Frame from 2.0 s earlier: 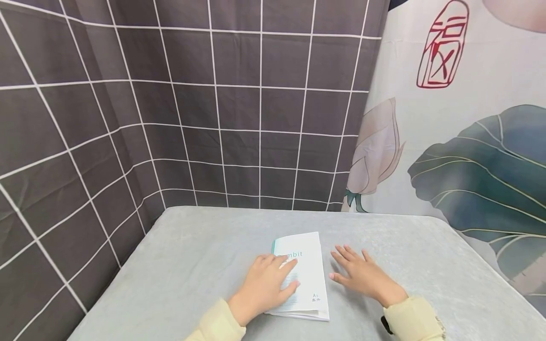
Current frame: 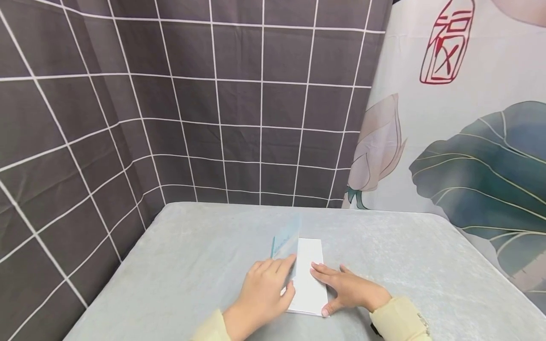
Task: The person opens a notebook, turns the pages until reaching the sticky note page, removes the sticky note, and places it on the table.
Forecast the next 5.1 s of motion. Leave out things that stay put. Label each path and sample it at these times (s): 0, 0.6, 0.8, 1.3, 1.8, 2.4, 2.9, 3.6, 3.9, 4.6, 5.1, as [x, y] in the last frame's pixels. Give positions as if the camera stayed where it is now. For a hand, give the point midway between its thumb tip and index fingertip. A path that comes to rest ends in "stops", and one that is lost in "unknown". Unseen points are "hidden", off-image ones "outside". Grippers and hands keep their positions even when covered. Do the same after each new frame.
white notebook with teal spine: [295, 272] [289, 271] [285, 270] [274, 270] [272, 271] [271, 272] [271, 272] [272, 270] stops
left hand: [296, 270] [261, 252] [251, 250] [231, 256] [232, 267] [234, 281] [236, 281] [268, 276] [286, 289] [305, 303] [303, 303]

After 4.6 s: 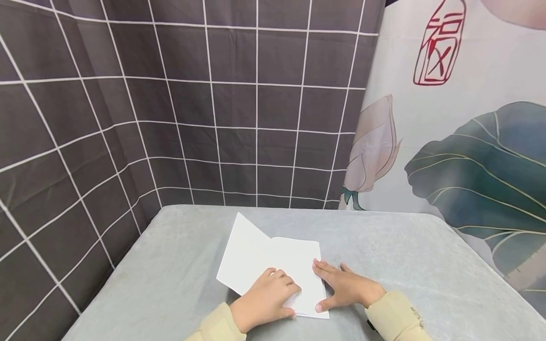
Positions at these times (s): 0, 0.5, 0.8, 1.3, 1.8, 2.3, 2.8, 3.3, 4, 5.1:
left hand: [301, 306] [300, 306] [299, 306] [298, 304] [299, 293] [297, 282] [284, 259] [260, 247] [235, 245] [220, 260]

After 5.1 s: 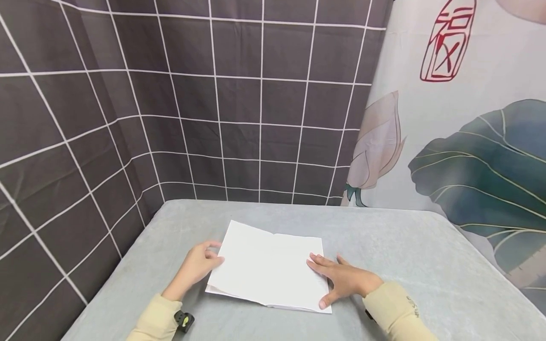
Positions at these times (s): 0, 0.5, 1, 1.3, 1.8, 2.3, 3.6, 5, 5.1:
left hand: [223, 254] [221, 259] [221, 262] [222, 262] [222, 262] [221, 259] [262, 258] [300, 296] [301, 297]

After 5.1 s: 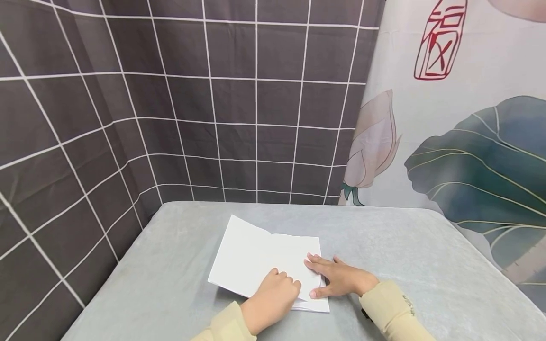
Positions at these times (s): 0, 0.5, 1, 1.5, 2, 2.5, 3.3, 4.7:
left hand: [298, 296] [299, 292] [291, 275] [277, 252] [259, 241] [242, 238] [223, 248] [222, 253]

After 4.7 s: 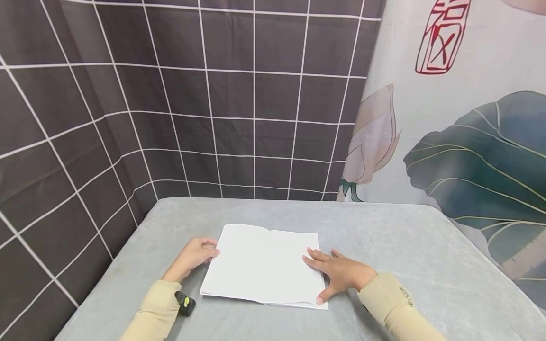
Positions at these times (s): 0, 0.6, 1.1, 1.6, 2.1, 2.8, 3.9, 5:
left hand: [220, 251] [218, 239] [247, 244] [307, 288] [309, 298] [307, 299] [305, 292] [272, 255]

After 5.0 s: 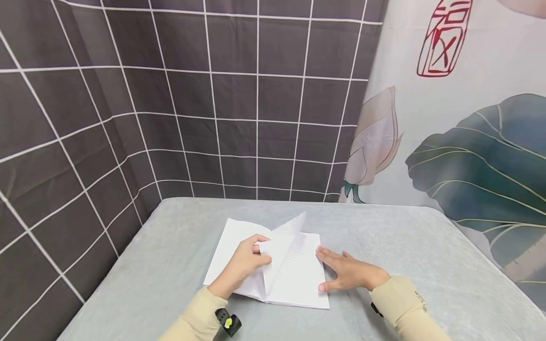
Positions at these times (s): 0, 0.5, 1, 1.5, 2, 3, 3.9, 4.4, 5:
left hand: [274, 254] [252, 244] [238, 244] [228, 247] [223, 254] [221, 259] [221, 260] [219, 254] [242, 246]

